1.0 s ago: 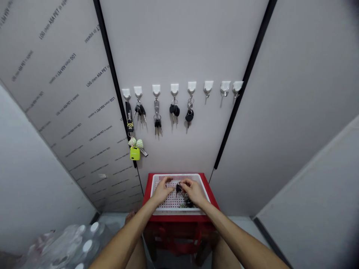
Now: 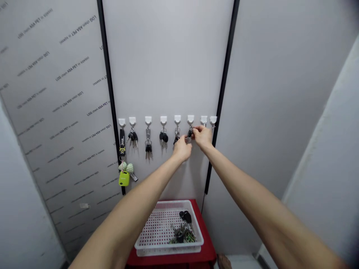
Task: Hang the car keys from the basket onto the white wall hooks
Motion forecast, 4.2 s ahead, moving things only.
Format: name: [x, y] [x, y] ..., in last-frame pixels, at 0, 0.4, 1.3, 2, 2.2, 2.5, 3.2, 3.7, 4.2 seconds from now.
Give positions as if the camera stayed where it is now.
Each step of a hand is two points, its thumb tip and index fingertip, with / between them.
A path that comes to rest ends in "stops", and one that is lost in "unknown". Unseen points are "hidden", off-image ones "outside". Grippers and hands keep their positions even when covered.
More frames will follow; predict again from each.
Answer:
keys with round brass charm: [183, 235] [183, 235] [170, 227] [189, 191] [201, 159] [206, 136] [201, 142] stops
left hand: [190, 145]/[189, 137] [174, 206]/[176, 198] [164, 217]/[169, 215] [187, 185]/[190, 182] [199, 158]/[199, 152] [205, 140]/[202, 131] [180, 201]/[183, 195] [174, 221]/[177, 216] [172, 222]/[176, 217]
right hand: [194, 128]/[192, 128] [185, 202]/[181, 200] [174, 213]/[174, 217] [190, 174]/[190, 177] [204, 145]/[204, 147] [210, 124]/[210, 125] [191, 195]/[186, 193] [184, 212]/[183, 216] [181, 220]/[181, 218]

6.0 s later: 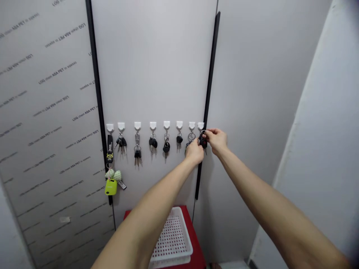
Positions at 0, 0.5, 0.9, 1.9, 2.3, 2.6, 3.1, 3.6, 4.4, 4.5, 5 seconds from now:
lanyard keychain with lime-green fob: [111, 173] [111, 173] [111, 173] [111, 173] [111, 178] [110, 174] [82, 171] [140, 238] [127, 233] stops
splayed bunch of black-headed keys: [121, 143] [121, 143] [121, 143] [121, 143] [120, 142] [122, 141] [125, 129] [156, 211] [151, 235] stops
black keys on silver clip: [137, 151] [137, 151] [137, 151] [137, 151] [137, 151] [137, 151] [137, 151] [137, 151] [139, 149] [140, 149] [134, 144]
bunch of wide black car keys: [153, 143] [153, 143] [153, 143] [153, 143] [152, 142] [153, 140] [149, 148] [165, 221] [167, 234] stops
black keys on linked rings: [166, 147] [166, 147] [166, 147] [166, 147] [166, 147] [166, 147] [166, 147] [166, 147] [166, 142] [168, 139] [164, 173]
right hand: [205, 132]/[206, 131] [208, 139]/[206, 137] [172, 205]/[165, 196] [153, 164]/[160, 143] [150, 146]/[152, 136] [151, 143]/[152, 135] [150, 152]/[147, 144] [170, 225]/[162, 217] [165, 144]/[166, 140] [167, 138]/[166, 136] [165, 170]/[160, 170]

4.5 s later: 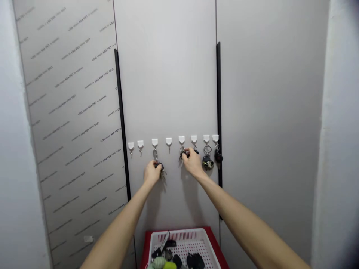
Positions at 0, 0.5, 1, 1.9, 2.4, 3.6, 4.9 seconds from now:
black keys on silver clip: [158, 164] [154, 161] [159, 175] outside outside stops
black keys on linked rings: [185, 154] [185, 189] [198, 261] hidden hidden hidden hidden
small bunch of black keys: [196, 151] [196, 151] [196, 151] [192, 245] [189, 253] [189, 253] hidden
keys with round brass charm: [208, 161] [208, 161] [208, 161] [208, 161] [206, 159] [202, 151] outside
black car key with fob: [218, 157] [218, 157] [218, 157] [218, 157] [216, 152] [209, 147] [198, 263]
left hand: [160, 165]/[159, 164] [155, 156]/[155, 155] [162, 170]/[162, 170] outside/[179, 268] outside outside [168, 167]/[174, 189]
right hand: [183, 154]/[182, 151] [185, 186]/[180, 187] [193, 207]/[189, 206] [195, 238]/[193, 238] [204, 159]/[208, 155] [207, 144]/[202, 143] [191, 162]/[190, 183]

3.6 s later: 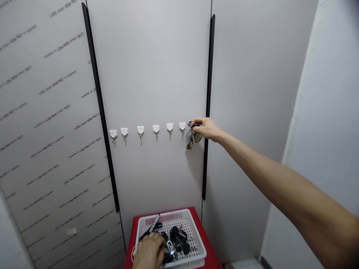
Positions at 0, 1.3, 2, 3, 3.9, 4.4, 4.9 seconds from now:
keys with round brass charm: [191, 139] [186, 251] stops
black car key with fob: [197, 134] [183, 243] [183, 243] [184, 231] [179, 214] [194, 163] [201, 141]
left hand: [161, 250]/[166, 250] [155, 156]/[161, 178] [160, 179]/[164, 202] [173, 246]/[170, 248] [180, 222]/[179, 209] [197, 170]/[196, 164] unknown
right hand: [196, 131]/[190, 131] [179, 150]/[177, 170] [172, 174]/[173, 194] [183, 233]/[186, 234] [180, 209]/[182, 212] [200, 156]/[200, 156] [208, 135]/[208, 135]

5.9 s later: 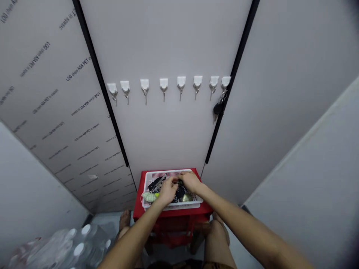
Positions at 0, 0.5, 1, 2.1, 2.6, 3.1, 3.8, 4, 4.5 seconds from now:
small bunch of black keys: hidden [178, 180] [188, 145] [212, 101] stops
keys with round brass charm: [186, 197] [186, 197] [186, 197] [186, 197] [178, 190] [178, 190] [182, 179] [190, 150] [196, 101]
left hand: [176, 185]/[179, 180] [175, 184]/[177, 179] [194, 145]/[195, 145] [189, 142]/[188, 133] [172, 188]/[175, 180] [173, 189]/[177, 183] [184, 175]/[186, 171] [191, 146]/[193, 144] [198, 105]/[195, 99]
right hand: [182, 180]/[178, 180] [182, 177]/[181, 179] [193, 140]/[194, 141] [222, 103]/[218, 98] [180, 194]/[177, 188] [182, 190]/[181, 190] [183, 163]/[185, 165] [193, 132]/[195, 134] [202, 89]/[203, 87]

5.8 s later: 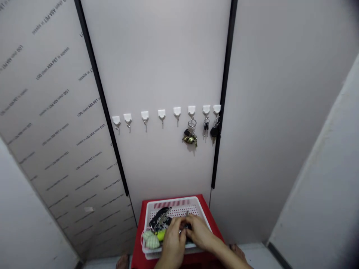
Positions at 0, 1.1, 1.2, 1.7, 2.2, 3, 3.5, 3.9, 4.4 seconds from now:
bunch of wide black car keys: [189, 229] [189, 229] [189, 229] [189, 229] [189, 229] [189, 229] [183, 224] [183, 226] [176, 217]
black keys on linked rings: [185, 226] [184, 221] [183, 202] [178, 131] [178, 129] [178, 132] stops
left hand: [183, 232]/[188, 222] [189, 226]/[189, 216] [190, 202]/[190, 200] [183, 134]/[178, 126] [176, 131]/[174, 127] [172, 163]/[172, 156] [178, 228]/[181, 216] [178, 228]/[180, 217] [181, 219]/[180, 206]
right hand: [188, 232]/[180, 228] [187, 214]/[188, 221] [186, 194]/[186, 200] [183, 123]/[180, 120] [182, 121]/[179, 121] [189, 138]/[183, 133] [187, 224]/[181, 213] [186, 224]/[182, 221] [180, 210]/[181, 211]

